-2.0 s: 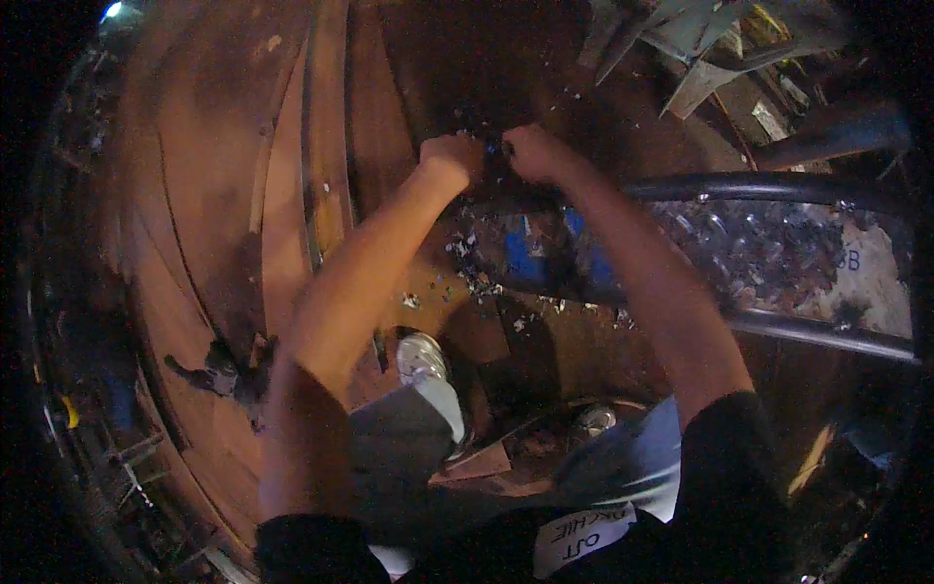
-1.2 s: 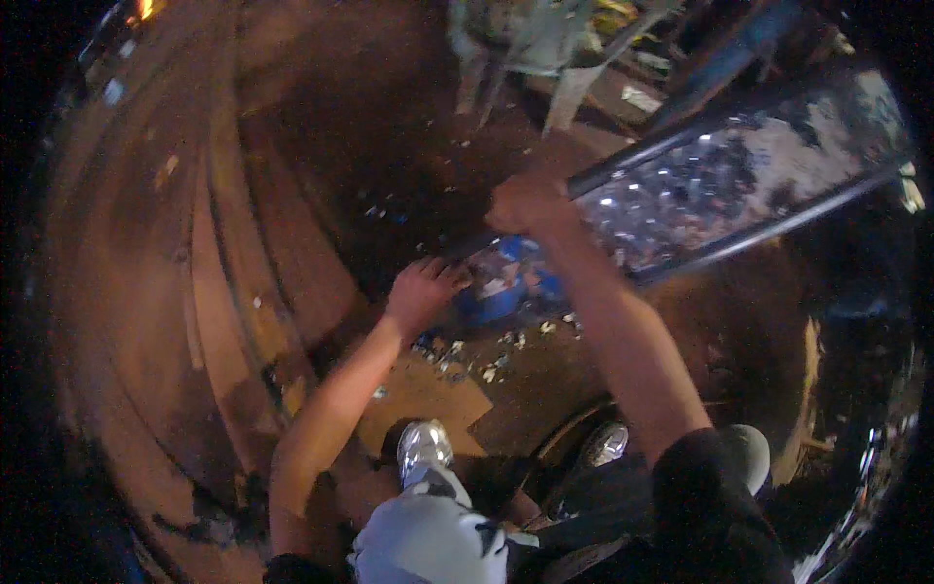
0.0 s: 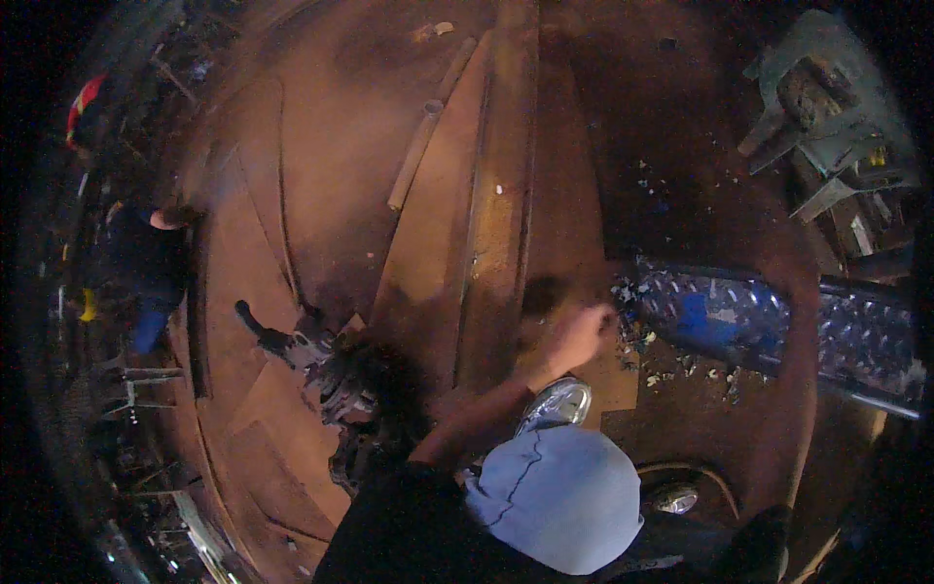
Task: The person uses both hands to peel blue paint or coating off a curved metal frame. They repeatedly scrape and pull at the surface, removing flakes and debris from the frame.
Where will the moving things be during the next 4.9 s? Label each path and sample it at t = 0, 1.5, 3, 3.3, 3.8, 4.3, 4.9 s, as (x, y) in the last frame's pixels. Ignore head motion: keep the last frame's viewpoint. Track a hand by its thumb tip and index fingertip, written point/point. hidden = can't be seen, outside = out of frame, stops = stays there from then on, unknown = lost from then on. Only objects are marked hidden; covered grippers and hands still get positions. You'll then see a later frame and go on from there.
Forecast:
curved metal tread-plate frame: (762, 324) (844, 306) (829, 316) (829, 323) (822, 328) stops
left hand: (609, 329)/(609, 319) (530, 288)/(540, 273) (677, 231)/(675, 227) (690, 221)/(689, 214) (709, 219)/(709, 208) (706, 202)/(704, 190) (619, 203)/(614, 192)
right hand: (747, 261)/(758, 227) (727, 233)/(729, 232) (717, 273)/(719, 268) (727, 281)/(729, 275) (743, 281)/(743, 265) (763, 278)/(756, 271) (756, 275)/(751, 267)

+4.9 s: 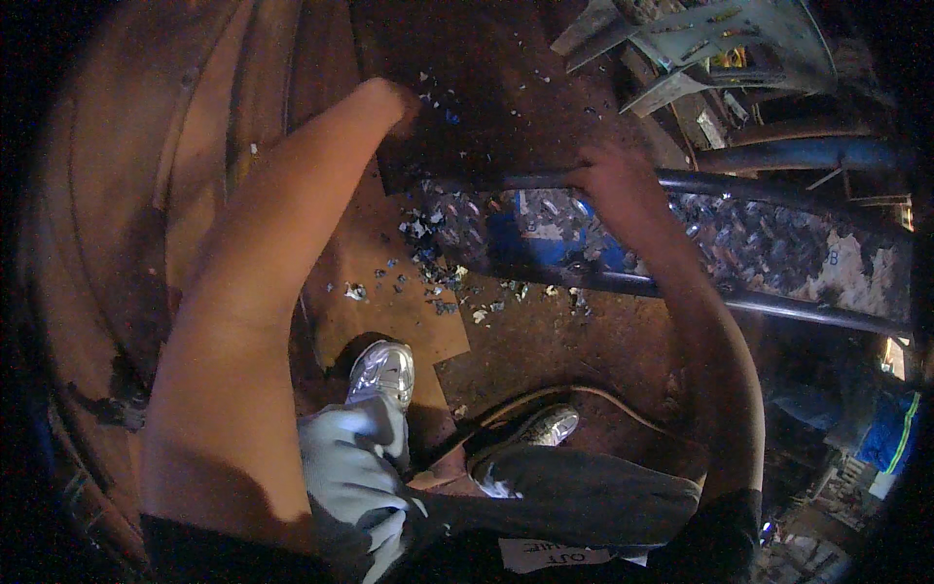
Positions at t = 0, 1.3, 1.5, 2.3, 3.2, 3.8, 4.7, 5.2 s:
curved metal tread-plate frame: (693, 241) (657, 240) (658, 241) (638, 229) stops
left hand: (399, 133)/(394, 122) (428, 203)/(422, 194) (420, 206)/(414, 195) (496, 266)/(496, 246) (486, 239)/(482, 221) (488, 233)/(487, 224) (504, 223)/(504, 204) (509, 229)/(509, 215)
right hand: (585, 187)/(576, 179) (515, 222)/(517, 218) (516, 217)/(519, 211) (616, 261)/(605, 239) (526, 237)/(516, 210) (521, 230)/(517, 213) (530, 225)/(525, 211) (548, 224)/(542, 205)

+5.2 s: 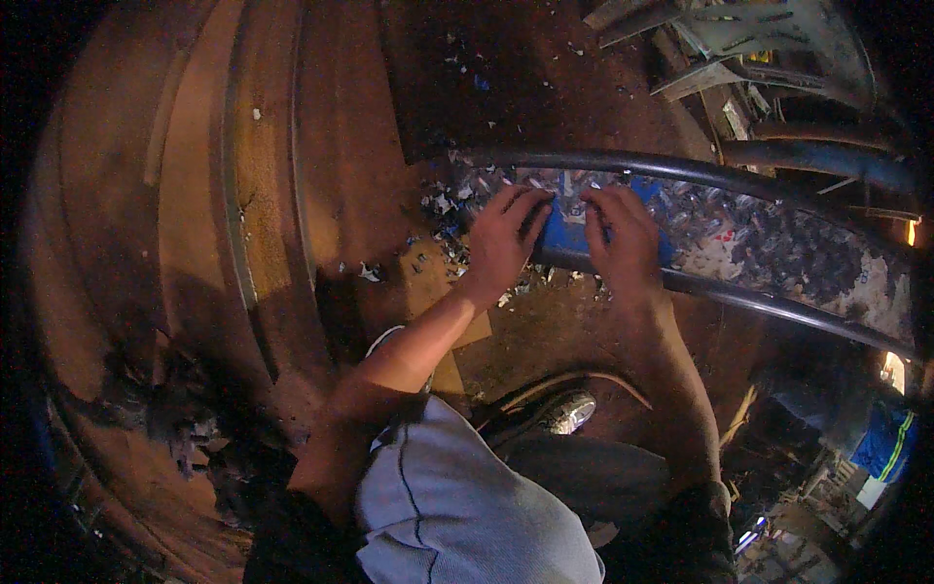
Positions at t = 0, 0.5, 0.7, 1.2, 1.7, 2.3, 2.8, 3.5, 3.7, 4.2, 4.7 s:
left hand: (545, 211)/(545, 195) (541, 208)/(539, 193) (530, 217)/(528, 201) (496, 175)/(492, 160) (442, 190)/(440, 179) (420, 191)/(416, 182) (456, 200)/(448, 195) (450, 199)/(448, 187) (453, 203)/(448, 193) (453, 196)/(447, 190) (455, 194)/(452, 184)
right hand: (589, 208)/(585, 188) (553, 214)/(555, 203) (552, 207)/(557, 196) (574, 192)/(575, 174) (604, 201)/(600, 188) (601, 217)/(594, 201) (597, 231)/(592, 214) stops

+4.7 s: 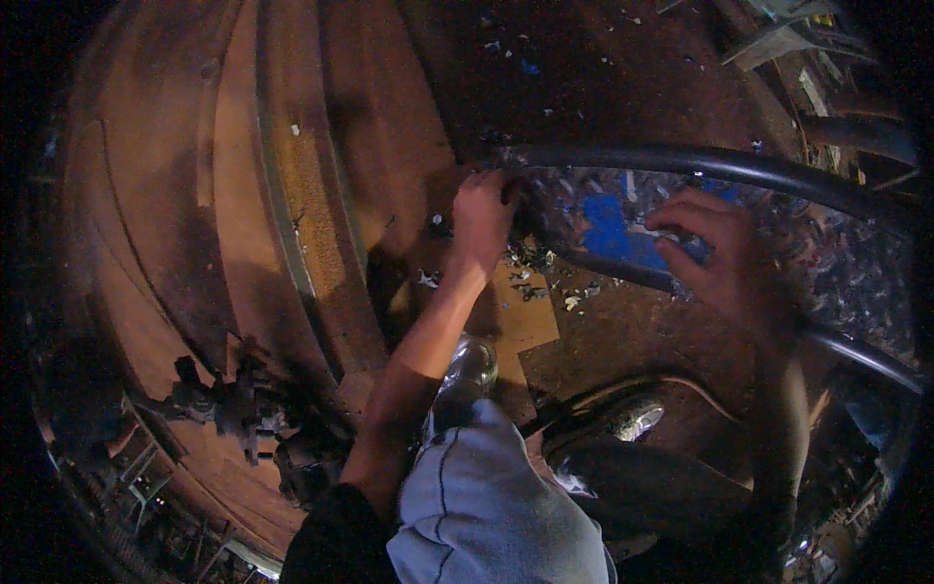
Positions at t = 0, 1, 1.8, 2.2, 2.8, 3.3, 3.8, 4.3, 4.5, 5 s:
left hand: (516, 191)/(512, 180) (518, 186)/(513, 177) (522, 186)/(515, 176) (516, 179)/(510, 169) (518, 186)/(514, 175) (518, 182)/(516, 167) (514, 193)/(507, 184) (522, 179)/(511, 171) (523, 178)/(513, 171) (571, 195)/(565, 181)
right hand: (665, 247)/(657, 225) (670, 243)/(660, 221) (669, 239)/(659, 215) (675, 239)/(664, 217) (670, 241)/(659, 217) (668, 235)/(662, 210) (681, 234)/(670, 213) (679, 226)/(665, 203) (691, 212)/(679, 188) (650, 215)/(638, 191)

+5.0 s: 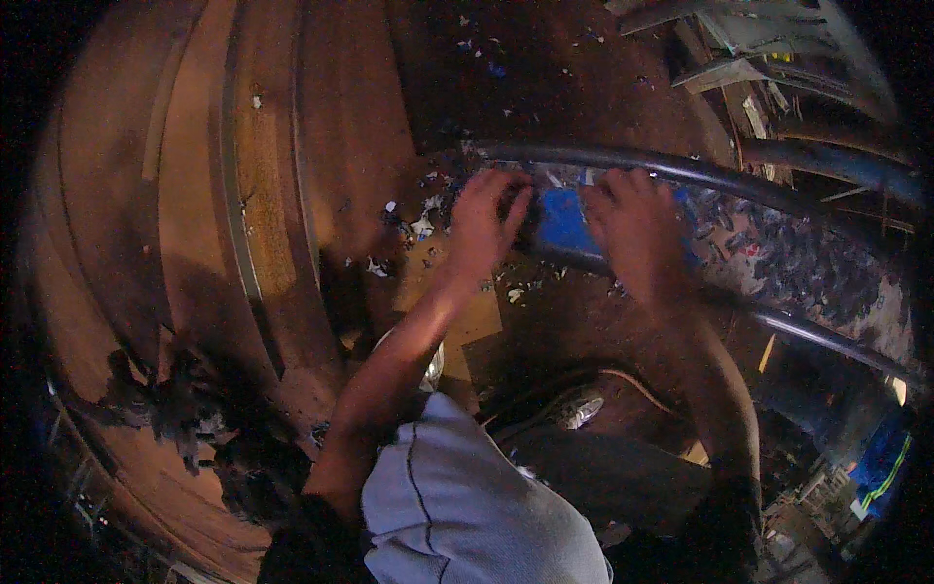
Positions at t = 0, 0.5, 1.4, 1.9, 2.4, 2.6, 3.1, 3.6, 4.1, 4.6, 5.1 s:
left hand: (525, 190)/(520, 177) (556, 197)/(552, 183) (554, 191)/(558, 169) (554, 205)/(560, 179) (546, 212)/(553, 184) (547, 203)/(550, 177) (563, 200)/(567, 174) (561, 204)/(563, 176) (559, 202)/(561, 176) (570, 207)/(577, 172) (563, 189)/(574, 171)
right hand: (599, 212)/(591, 189) (592, 211)/(595, 197) (640, 160)/(639, 141) (596, 178)/(581, 163) (592, 176)/(577, 159) (595, 175)/(580, 159) (606, 175)/(592, 162) (590, 172)/(582, 159) (606, 171)/(589, 158) (616, 172)/(610, 153) (621, 183)/(614, 163)

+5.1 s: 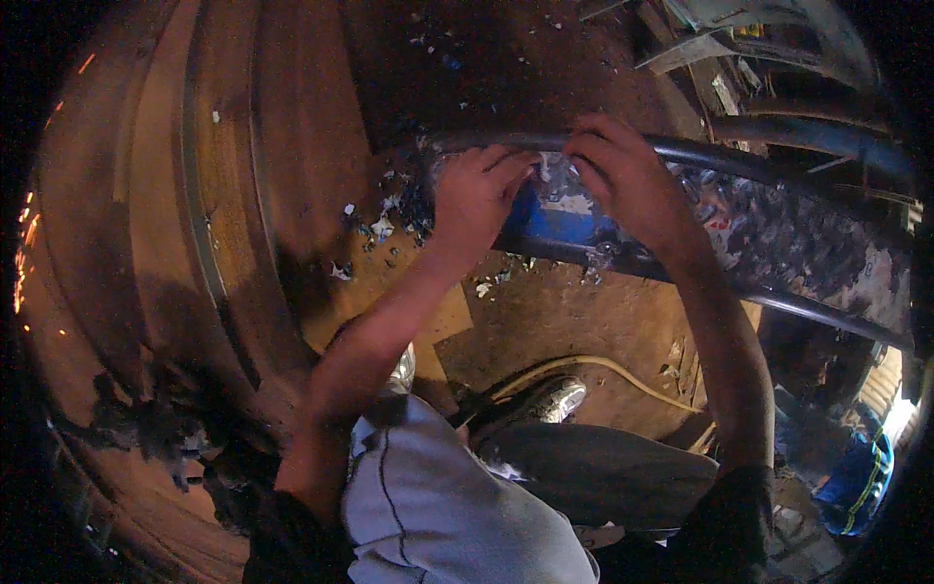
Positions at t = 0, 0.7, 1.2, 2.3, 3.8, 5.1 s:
left hand: (521, 177)/(531, 158) (519, 167)/(536, 149) (504, 169)/(497, 161) (510, 160)/(489, 152) (503, 173)/(515, 159) (497, 247)/(493, 196)
right hand: (580, 166)/(571, 145) (573, 158)/(569, 138) (575, 149)/(571, 131) (688, 146)/(684, 123) (689, 129)/(676, 105) (669, 146)/(666, 127)

